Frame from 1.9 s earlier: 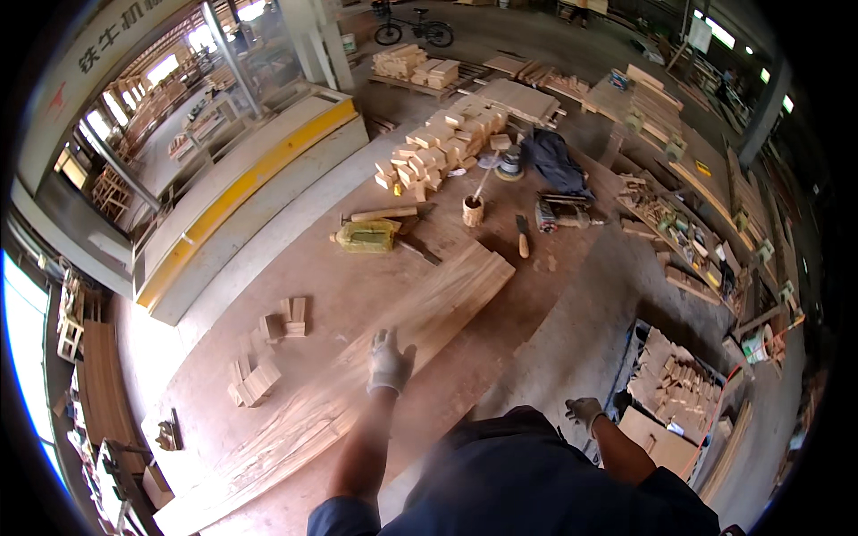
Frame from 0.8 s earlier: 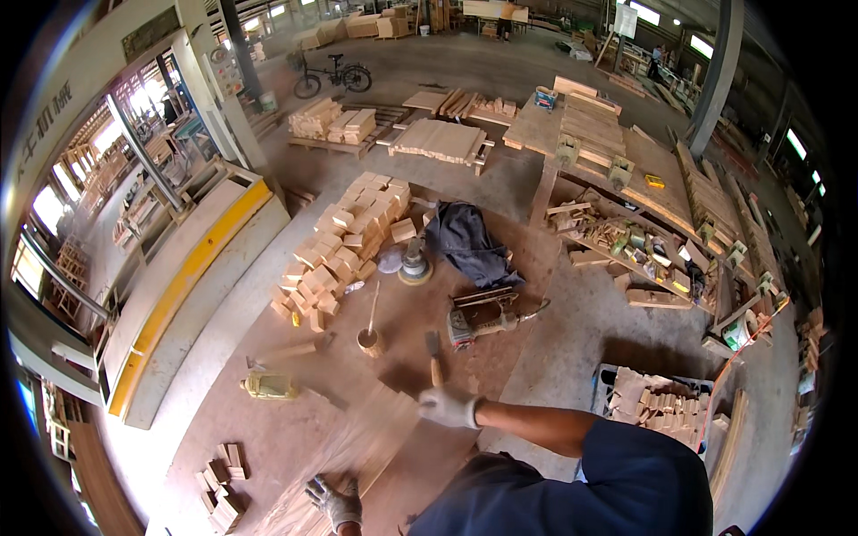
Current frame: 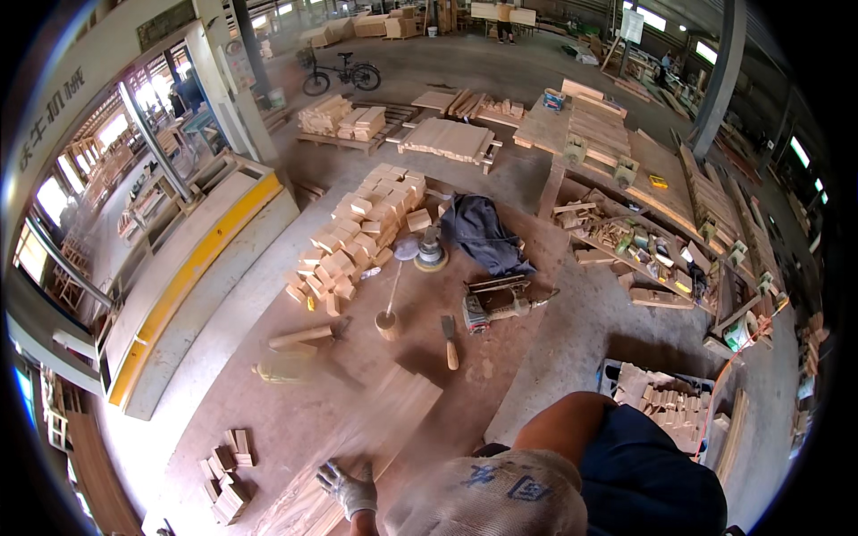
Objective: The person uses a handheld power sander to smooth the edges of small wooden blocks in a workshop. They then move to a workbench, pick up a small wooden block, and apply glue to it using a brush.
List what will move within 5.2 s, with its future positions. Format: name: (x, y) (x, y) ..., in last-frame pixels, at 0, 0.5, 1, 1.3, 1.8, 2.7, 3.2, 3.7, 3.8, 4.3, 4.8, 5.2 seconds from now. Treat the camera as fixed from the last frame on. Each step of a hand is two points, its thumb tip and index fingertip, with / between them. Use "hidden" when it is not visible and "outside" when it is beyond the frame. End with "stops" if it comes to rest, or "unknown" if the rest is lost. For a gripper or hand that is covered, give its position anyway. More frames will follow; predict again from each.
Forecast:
right hand: outside outside outside outside outside outside outside outside outside outside (436, 459)/(440, 447) (382, 477)/(375, 463)

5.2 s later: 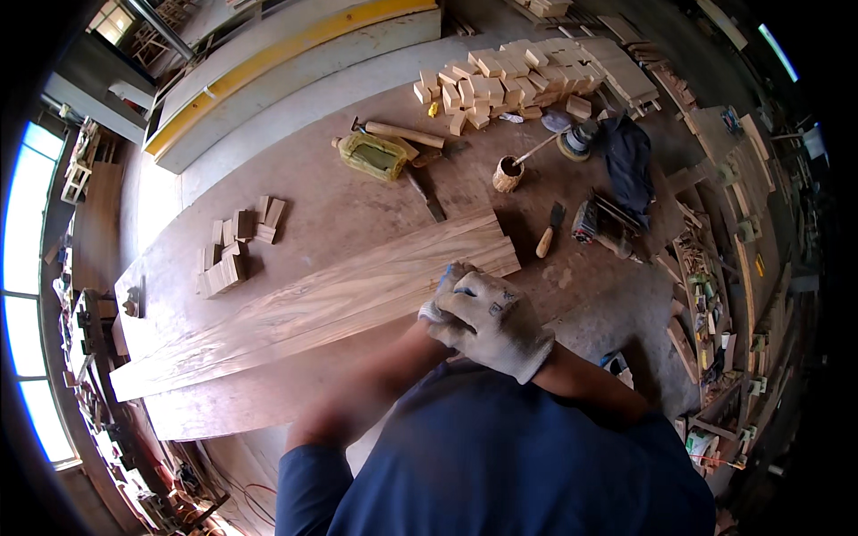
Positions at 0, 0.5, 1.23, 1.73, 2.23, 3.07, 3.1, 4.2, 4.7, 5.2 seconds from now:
wooden-handled putty knife: (550, 230) (550, 230) (550, 230) (550, 230) (550, 230) (545, 183) (543, 174) stops
long wooden strip: (324, 332) (324, 332) (324, 332) (324, 332) (324, 332) (324, 332) (324, 332) (359, 347) (364, 354) (358, 363)
long wooden strip: (320, 318) (320, 318) (320, 318) (320, 318) (320, 318) (320, 318) (320, 318) (363, 333) (368, 339) (355, 350)
left hand: (490, 298)/(487, 287) (493, 294)/(495, 264) (489, 295)/(489, 267) (490, 296)/(492, 269) (465, 300)/(467, 281) (408, 302)/(379, 256) (407, 302)/(380, 256) (416, 308)/(392, 264) (418, 317)/(396, 268) (420, 369)/(414, 325)
right hand: (440, 325)/(445, 304) (469, 295)/(474, 292) (462, 299)/(468, 294) (460, 300)/(467, 295) (458, 300)/(463, 294) (552, 220)/(555, 197) (561, 220)/(563, 198) (514, 293)/(527, 269) (510, 311)/(521, 281) (512, 320)/(527, 305)

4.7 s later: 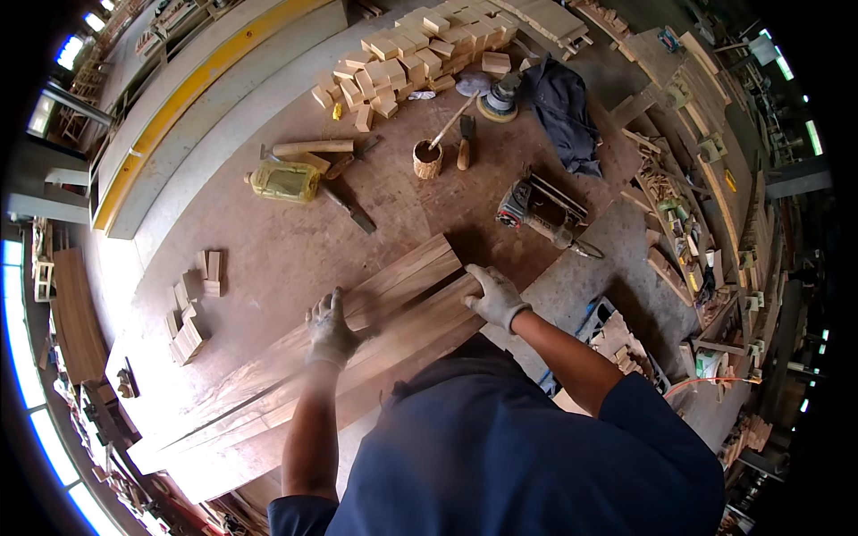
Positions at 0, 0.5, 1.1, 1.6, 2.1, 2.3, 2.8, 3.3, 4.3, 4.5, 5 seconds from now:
long wooden strip: (338, 378) (337, 386) (343, 395) (333, 403) (338, 401) (329, 408) (299, 410) (318, 406) (338, 398) stops
long wooden strip: (338, 362) (331, 374) (323, 374) stops
left hand: (374, 331)/(339, 288) (393, 380)/(373, 341) (372, 398)/(357, 372) (341, 408)/(325, 390) (352, 406)/(340, 386) (351, 406)/(340, 386) (350, 391)/(346, 375) (359, 397)/(343, 380) (215, 324)/(196, 334) (216, 327)/(198, 335) (219, 330)/(201, 330)
right hand: (466, 300)/(470, 265) (470, 309)/(483, 287) (477, 336)/(480, 307) (486, 325)/(481, 307) (500, 324)/(498, 299) (498, 322)/(492, 290) (511, 310)/(507, 289) (506, 313)/(504, 301) (513, 316)/(511, 299) (514, 315)/(512, 300) (499, 315)/(499, 309)

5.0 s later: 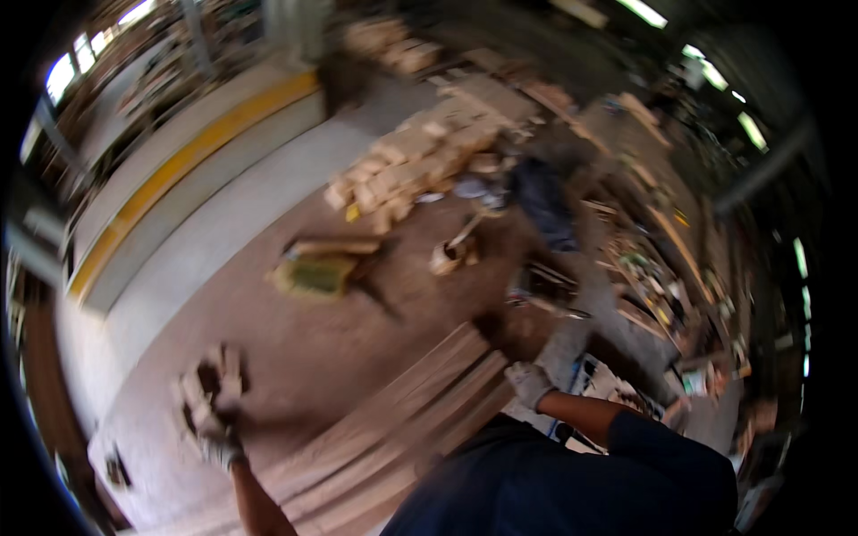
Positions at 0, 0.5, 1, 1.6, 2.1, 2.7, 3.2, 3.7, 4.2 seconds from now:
long wooden strip: (362, 498) (362, 498) (362, 498) (362, 498) (362, 498) (395, 477) (395, 481) (386, 460) (364, 454)
stack of small wooden blocks: (209, 426) (242, 413) (364, 365) (423, 306) (431, 302) stops
left hand: (231, 425)/(208, 424) (254, 415)/(216, 409) (385, 371)/(347, 339) (427, 326)/(406, 285) (439, 345)/(417, 309) (388, 500)/(362, 478) (369, 501)/(361, 486) (352, 476)/(350, 472) (322, 466)/(319, 451)
right hand: (516, 384)/(514, 378) (504, 383)/(503, 380) (501, 379)/(500, 375) (491, 386)/(490, 385) (495, 381)/(494, 378) (511, 384)/(509, 378) (541, 358)/(539, 355) (543, 346)/(541, 342) (529, 355)/(527, 342)

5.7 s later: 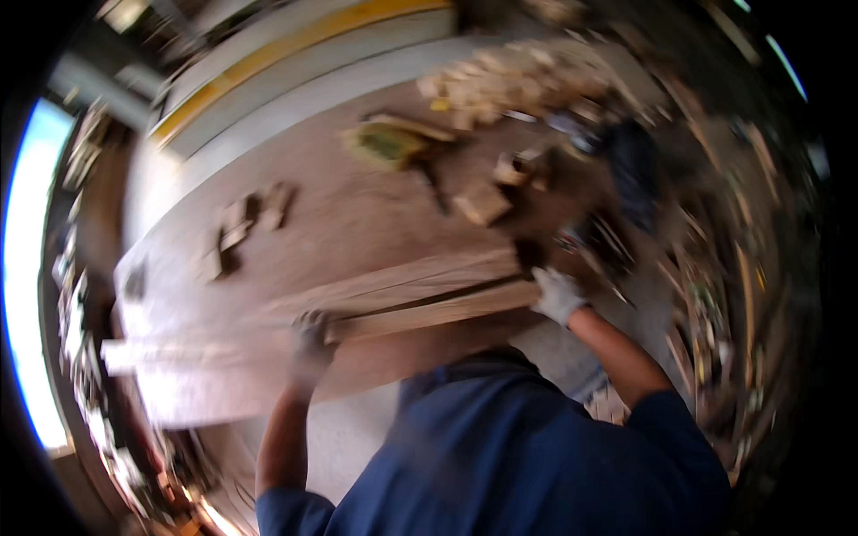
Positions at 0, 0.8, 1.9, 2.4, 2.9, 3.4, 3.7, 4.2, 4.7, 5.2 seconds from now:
long wooden strip: (338, 330) (369, 323) (503, 316) stops
left hand: (341, 341)/(335, 312) (459, 313)/(463, 291) (442, 291)/(439, 273) (442, 287)/(445, 262) (465, 295)/(469, 266) (460, 293)/(454, 266) stops
right hand: (538, 307)/(542, 272) (527, 410)/(537, 414) (510, 436)/(506, 444) (486, 423)/(484, 427) (478, 426)/(474, 430) (488, 427)/(485, 430) (490, 420)/(487, 424) stops

